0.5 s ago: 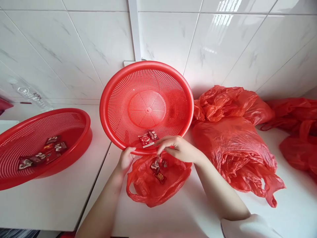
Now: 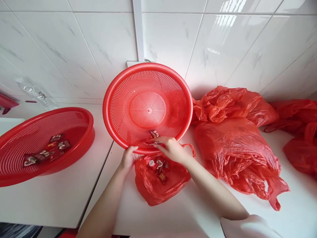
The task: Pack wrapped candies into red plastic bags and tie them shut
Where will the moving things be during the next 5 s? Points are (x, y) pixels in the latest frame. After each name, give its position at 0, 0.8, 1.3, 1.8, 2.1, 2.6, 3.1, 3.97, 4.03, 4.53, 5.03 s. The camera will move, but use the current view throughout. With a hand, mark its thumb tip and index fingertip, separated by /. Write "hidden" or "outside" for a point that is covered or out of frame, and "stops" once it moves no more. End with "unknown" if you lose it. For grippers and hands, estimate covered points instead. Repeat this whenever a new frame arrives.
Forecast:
large red plastic colander: (148, 108) (146, 107) (152, 109) (154, 107) (147, 105) (162, 110) (135, 102) (188, 81) (196, 80) (201, 79) outside
red plastic colander with assorted candies: (47, 144) (47, 144) (47, 144) (47, 144) (47, 144) (47, 144) (47, 144) (24, 154) (26, 153) (116, 123) (137, 119)
red and white candy packet: (153, 139) (161, 139) (168, 163) stops
dark red wrapped candy: (155, 134) (155, 134) (155, 134) (164, 135) (165, 136) (164, 179) (164, 179) (164, 179) (164, 179) (164, 179) hidden
small red and orange candy: hidden hidden hidden (153, 135) (153, 135) (156, 145) (159, 153) (157, 176) (157, 176) (157, 176) hidden
left hand: (138, 146)/(146, 142) (137, 146)/(145, 142) (141, 148)/(148, 146) (141, 148)/(145, 147) (138, 147)/(146, 146) (144, 150)/(146, 151) (133, 144)/(137, 140) (84, 148)/(72, 143) (81, 151)/(74, 146) (126, 142)/(125, 136) (141, 149)/(142, 145)
right hand: (156, 146)/(150, 143) (169, 144)/(173, 148) (163, 146)/(157, 138) (166, 134)/(161, 129) (167, 138)/(162, 133) (158, 144)/(154, 141) (164, 146)/(156, 144) (203, 125)/(211, 116) (209, 124)/(217, 115) (220, 125)/(229, 116) (97, 221)/(99, 190)

